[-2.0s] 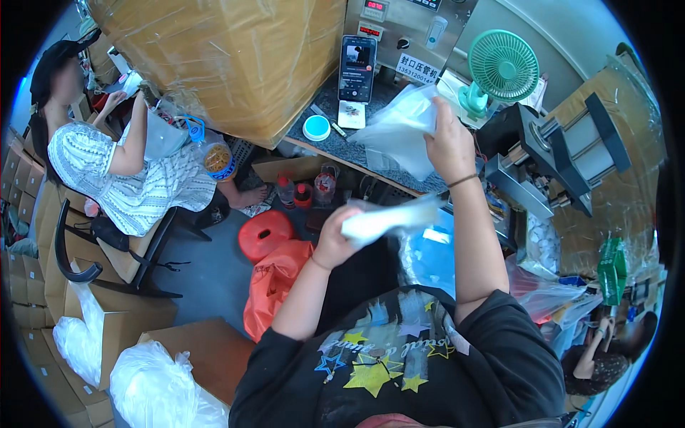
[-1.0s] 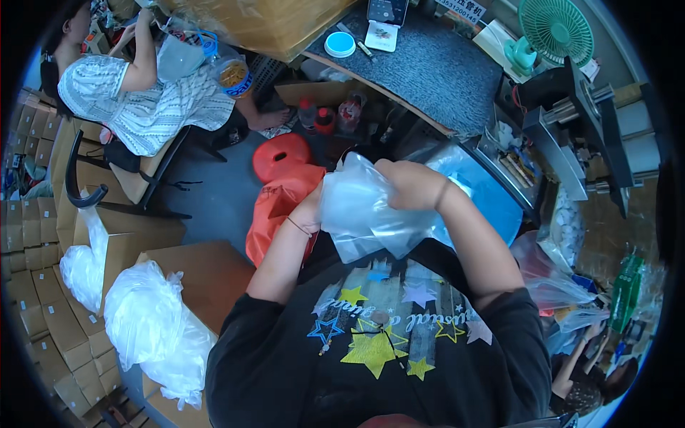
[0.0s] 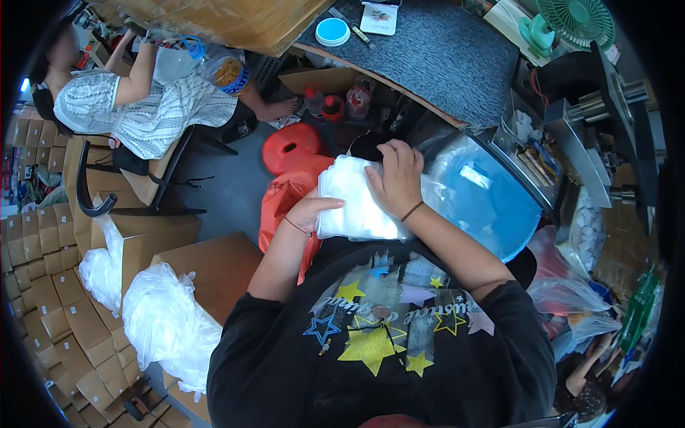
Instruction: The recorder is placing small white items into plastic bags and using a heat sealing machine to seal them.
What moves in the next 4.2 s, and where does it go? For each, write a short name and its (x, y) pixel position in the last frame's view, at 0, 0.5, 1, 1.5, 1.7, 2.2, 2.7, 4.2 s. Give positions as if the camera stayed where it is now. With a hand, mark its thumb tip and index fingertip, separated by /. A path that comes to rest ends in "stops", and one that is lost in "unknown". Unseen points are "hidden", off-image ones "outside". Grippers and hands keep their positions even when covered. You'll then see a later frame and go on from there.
thick stack of plastic bags: (362, 200) (370, 201) (381, 215) (378, 216) (384, 231) (383, 213) (366, 221) (436, 224)
left hand: (344, 203)/(351, 178) (339, 197)/(348, 177) (346, 235)/(355, 191) (351, 246)/(327, 183) (351, 253)/(318, 179) (353, 234)/(339, 192) (353, 235)/(338, 201) (389, 228)/(413, 179)
right hand: (368, 173)/(377, 152) (393, 166)/(405, 152) (426, 215)/(416, 178) (407, 227)/(411, 174) (417, 243)/(422, 167) (419, 231)/(424, 170) (395, 213)/(388, 198) (467, 233)/(438, 198)

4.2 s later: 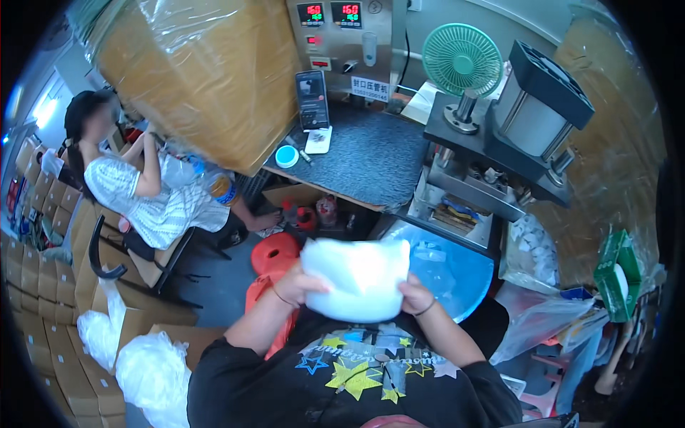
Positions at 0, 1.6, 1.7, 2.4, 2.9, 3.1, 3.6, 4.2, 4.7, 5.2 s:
thick stack of plastic bags: (355, 278) (384, 148) (383, 149) (388, 159) stops
clear plastic pouch: hidden hidden hidden (377, 202) (454, 265) (450, 285) (449, 250) (444, 252) hidden hidden
white plastic spout: hidden hidden hidden (525, 246) (478, 240) (480, 259) (461, 214) hidden hidden hidden
clear plastic pouch: hidden hidden hidden hidden hidden hidden hidden (374, 208) (346, 158) (422, 230)
white plastic spout: hidden hidden hidden hidden hidden hidden hidden hidden (486, 253) (450, 265)
left hand: (327, 289)/(344, 254) (389, 157)/(384, 135) (387, 158)/(383, 135) (374, 208)/(381, 201) (436, 274)/(433, 275) (442, 282)/(446, 287) (442, 249)/(447, 251) (380, 215)/(387, 202) (358, 171)/(363, 164) (403, 235)/(404, 235)
right hand: (401, 288)/(377, 269) (423, 324)/(426, 308) (429, 334)/(429, 315) (529, 253)/(530, 240) (491, 245)/(487, 241) (485, 253)/(481, 252) (519, 245)/(518, 233) (533, 254)/(534, 249) (490, 249)/(489, 250) (460, 260)/(461, 258)

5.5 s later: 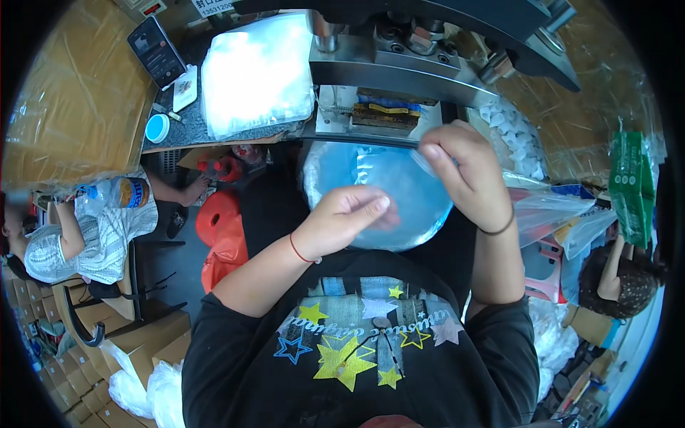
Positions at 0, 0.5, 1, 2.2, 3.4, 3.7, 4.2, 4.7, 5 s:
clear plastic pouch: (394, 193) (384, 155) (385, 169) hidden hidden hidden hidden hidden hidden
white plastic spout: (424, 160) (388, 107) hidden hidden hidden hidden hidden hidden hidden
clear plastic pouch: hidden hidden (276, 140) (349, 180) (388, 166) (380, 185) (399, 211) (388, 214) (382, 203)
white plastic spout: hidden hidden (528, 140) (438, 177) hidden hidden (415, 150) (411, 172) hidden
wooden-handled wire brush: hidden hidden hidden hidden hidden hidden hidden (639, 277) (499, 182)
left hand: (389, 205)/(395, 214) (385, 171)/(391, 165) (292, 141)/(283, 118) (336, 182)/(339, 183) (376, 164)/(390, 154) (366, 161)/(378, 155) (388, 219)/(399, 212) (382, 238)/(398, 231) (365, 224)/(374, 220)
right hand: (426, 151)/(429, 147) (495, 141)/(497, 131) (515, 148)/(523, 138) (432, 183)/(435, 175) (494, 145)/(494, 145) (523, 178)/(528, 176) (608, 198)/(615, 196) (647, 291)/(654, 252) (488, 213)/(486, 202)

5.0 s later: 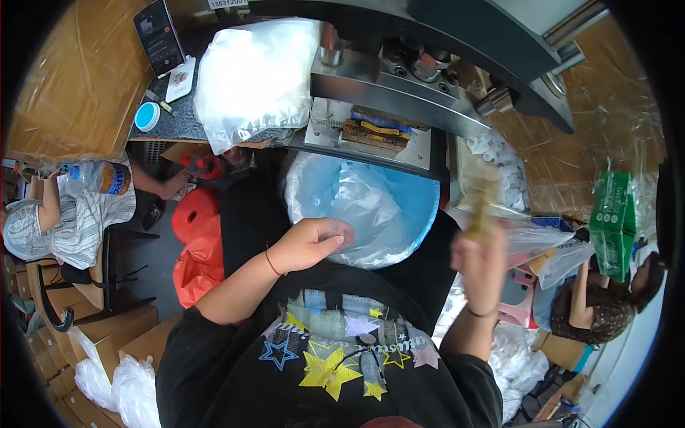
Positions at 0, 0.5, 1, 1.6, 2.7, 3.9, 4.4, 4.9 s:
clear plastic pouch: (362, 219) (348, 216) (346, 217) (346, 216) (354, 216) (351, 218) (469, 289) hidden
wooden-handled wire brush: (481, 209) (400, 157) (375, 184) (409, 149) (454, 217) hidden hidden hidden
left hand: (343, 239)/(352, 236) (329, 227)/(337, 221) (330, 233)/(338, 226) (330, 232)/(338, 224) (327, 226)/(333, 220) (350, 245)/(356, 243) (361, 263)/(372, 231) (280, 153)/(272, 114)
right hand: (467, 238)/(466, 227) (420, 204)/(402, 165) (407, 229)/(373, 197) (441, 186)/(418, 154) (462, 235)/(452, 222) (581, 249)/(589, 259) (479, 293)/(480, 288) (528, 259)/(535, 258)

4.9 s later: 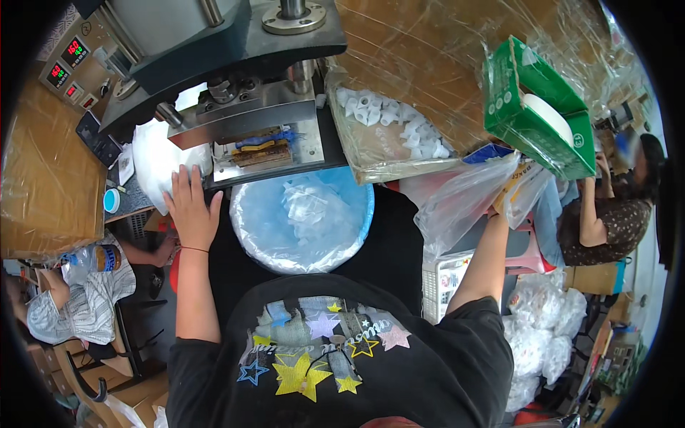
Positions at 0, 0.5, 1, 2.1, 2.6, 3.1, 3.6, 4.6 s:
clear plastic pouch: hidden hidden hidden hidden (180, 182) (194, 186) (262, 216) (259, 190)
white plastic spout: hidden hidden hidden hidden hidden (397, 127) (294, 178) hidden
left hand: (214, 194)/(194, 166) (223, 195)/(206, 165) (210, 193)/(203, 172) (169, 158)/(133, 138) (194, 201)/(189, 180) (205, 203)/(211, 208) (279, 233)/(279, 239) (262, 192)/(266, 180)
right hand: (508, 207)/(516, 202) (469, 191)/(471, 185) (453, 218)/(459, 211) (425, 263)/(438, 248) (381, 145)/(380, 132) (404, 137)/(401, 124) (305, 172)/(299, 167) (405, 137)/(407, 124)

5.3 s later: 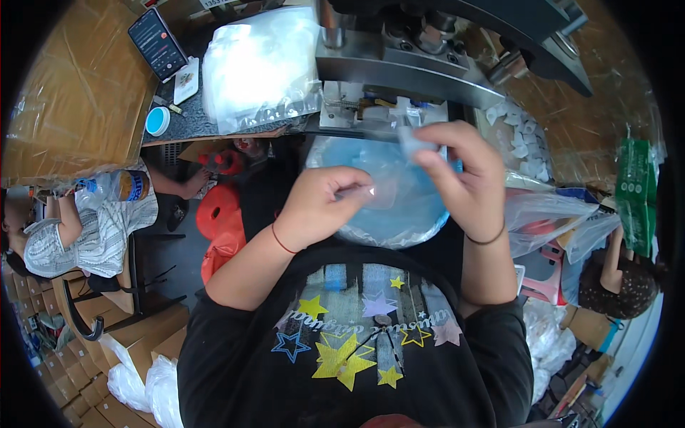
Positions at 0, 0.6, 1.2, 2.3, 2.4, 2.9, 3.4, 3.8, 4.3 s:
clear plastic pouch: (380, 188) (409, 217) (392, 165) hidden hidden hidden hidden hidden hidden
white plastic spout: (412, 142) (437, 185) hidden hidden hidden hidden hidden hidden hidden
clear plastic pouch: hidden hidden hidden (409, 203) (411, 212) (396, 161) (390, 170) (390, 170) hidden
white plastic spout: hidden hidden (508, 130) (421, 157) (440, 171) (397, 104) (399, 106) (400, 107) hidden
clear plastic pouch: hidden hidden hidden hidden hidden hidden (273, 130) (379, 179) (404, 211)
white plastic spout: hidden hidden hidden hidden hidden hidden (522, 142) (414, 141) (429, 163)
left hand: (365, 190)/(368, 190) (407, 224)/(415, 226) (381, 156)/(387, 146) (401, 208)/(405, 211) (404, 212)/(411, 216) (387, 172)/(396, 164) (288, 126)/(282, 101) (358, 183)/(361, 183) (401, 207)/(412, 212)
right hand: (429, 150)/(422, 141) (446, 172)/(437, 166) (505, 143)/(508, 129) (439, 159)/(442, 151) (441, 166)/(442, 157) (498, 143)/(494, 126) (509, 142)/(513, 132) (413, 155)/(414, 145) (451, 153)/(442, 142)

